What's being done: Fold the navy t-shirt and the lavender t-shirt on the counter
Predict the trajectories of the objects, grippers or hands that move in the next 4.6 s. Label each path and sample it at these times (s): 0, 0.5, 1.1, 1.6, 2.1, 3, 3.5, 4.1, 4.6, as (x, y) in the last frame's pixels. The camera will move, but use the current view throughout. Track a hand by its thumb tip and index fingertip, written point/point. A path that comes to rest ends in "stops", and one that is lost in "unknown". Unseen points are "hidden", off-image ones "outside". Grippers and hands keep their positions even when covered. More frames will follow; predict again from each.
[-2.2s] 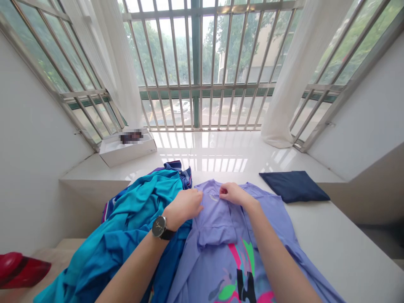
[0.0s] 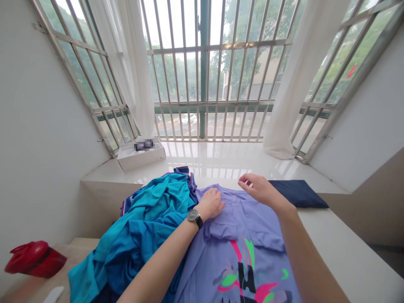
lavender printed t-shirt: (243, 257) (244, 253) (249, 243) (250, 247) (246, 240) stops
left hand: (225, 202)/(221, 194) (233, 205)/(228, 192) (240, 199)/(235, 187) (227, 197)/(221, 183) (213, 198)/(209, 186) (209, 193)/(206, 189) (208, 193)/(213, 191) (214, 192)/(215, 189) (215, 186)/(215, 188)
right hand: (240, 182)/(240, 184) (250, 204)/(252, 194) (253, 199)/(256, 189) (251, 196)/(253, 186) (216, 199)/(217, 190) (225, 192)/(224, 189) (224, 193)/(222, 191) stops

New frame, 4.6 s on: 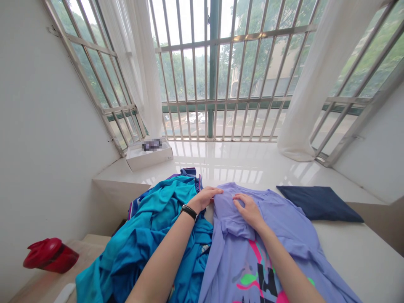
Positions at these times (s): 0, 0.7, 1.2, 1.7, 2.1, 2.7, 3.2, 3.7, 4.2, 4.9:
lavender printed t-shirt: (262, 257) (266, 271) (266, 275) (265, 279) stops
folded navy t-shirt: (318, 203) (318, 203) (318, 203) (318, 203) (315, 201) (335, 221) (347, 216) stops
left hand: (226, 192)/(226, 194) (219, 193)/(220, 186) (233, 217)/(227, 199) (232, 220)/(225, 198) (230, 223)/(224, 199) (231, 222)/(224, 198) (232, 221)/(224, 198) (232, 222)/(224, 198) (232, 221)/(223, 196) (231, 215)/(225, 198)
right hand: (235, 201)/(233, 200) (246, 198)/(243, 194) (247, 197)/(245, 198) (267, 191)/(264, 189) (319, 212)/(309, 200) (317, 214)/(316, 203) (316, 199)/(331, 198) (289, 199)/(289, 197) (291, 195)/(293, 198) (268, 204)/(264, 202)

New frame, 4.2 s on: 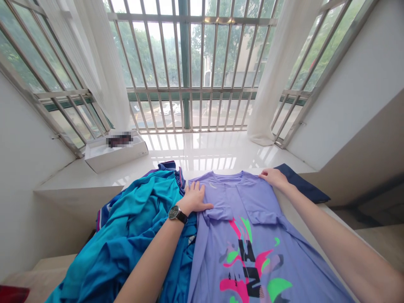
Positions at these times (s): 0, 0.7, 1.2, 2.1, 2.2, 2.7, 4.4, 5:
lavender printed t-shirt: (245, 249) (246, 250) (245, 249) (246, 260) (244, 255) (243, 256) (245, 259) (241, 264)
left hand: (214, 207)/(204, 185) (213, 201)/(206, 187) (213, 202)/(207, 187) (222, 196)/(218, 182) (248, 199)/(246, 188) (278, 211)/(268, 191) (278, 206)/(269, 190) (299, 234)/(306, 240)
right hand: (260, 174)/(262, 177) (244, 186)/(240, 184) (239, 185)/(241, 186) (306, 247)/(303, 240) (302, 246)/(302, 243) (303, 249)/(304, 249) unknown

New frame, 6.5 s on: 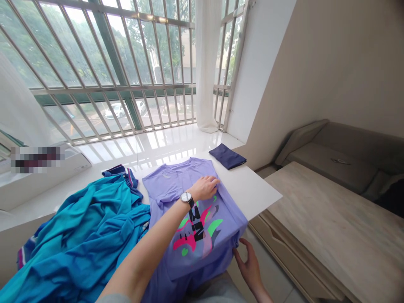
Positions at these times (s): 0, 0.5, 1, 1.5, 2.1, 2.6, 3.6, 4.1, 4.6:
lavender printed t-shirt: (196, 226) (196, 222) (195, 223) (196, 228) (195, 224) (197, 228) (199, 204) stops
left hand: (217, 188)/(220, 182) (216, 190)/(218, 182) (225, 194)/(227, 184) (270, 266)/(263, 271) (254, 249)/(252, 242) (221, 229)/(223, 230) (181, 167)/(175, 161) (163, 185)/(162, 179) unknown
right hand: (236, 248)/(239, 240) (239, 254)/(240, 259) (243, 252)/(243, 254) outside (255, 266)/(253, 244) (254, 244)/(254, 246) (191, 164)/(193, 156) (192, 166)/(194, 158) (172, 181)/(171, 180)

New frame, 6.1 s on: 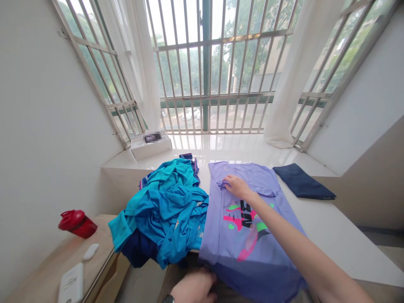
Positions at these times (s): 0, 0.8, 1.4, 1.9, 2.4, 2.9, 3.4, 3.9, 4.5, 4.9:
lavender printed t-shirt: (247, 221) (245, 218) (245, 218) (245, 218) (245, 218) (245, 218) (244, 216) (246, 230) (252, 234) (246, 209)
left hand: (216, 298)/(218, 288) (222, 175)/(224, 177) (236, 180)/(233, 170) (235, 180)/(232, 170) (228, 171)/(227, 167) (196, 252)/(194, 265) (210, 271)/(208, 249) (224, 300)/(222, 279) (215, 257)/(212, 243) (214, 208)/(217, 206)
right hand: (226, 184)/(223, 182) (257, 172)/(254, 171) (249, 179)/(251, 171) (248, 180)/(250, 172) (264, 174)/(262, 170) outside (314, 295)/(305, 282) outside (356, 288)/(337, 264) (314, 229)/(304, 220)

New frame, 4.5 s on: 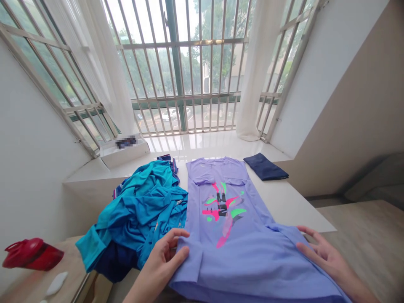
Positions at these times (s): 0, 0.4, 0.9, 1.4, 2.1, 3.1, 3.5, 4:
lavender printed t-shirt: (227, 221) (222, 200) (222, 204) (218, 201) (217, 197) stops
left hand: (189, 246)/(189, 236) (190, 203)/(193, 201) (251, 202)/(244, 192) (254, 203)/(250, 200) (250, 199)/(259, 202) (252, 188)/(258, 188) (254, 192)/(260, 192) (251, 200)/(267, 191)
right hand: (296, 240)/(287, 227) (270, 204)/(264, 198) (261, 196)/(257, 192) (265, 201)/(277, 191) (259, 204)/(269, 196) (260, 201)/(275, 196) (253, 200)/(269, 195) (258, 200)/(267, 194)

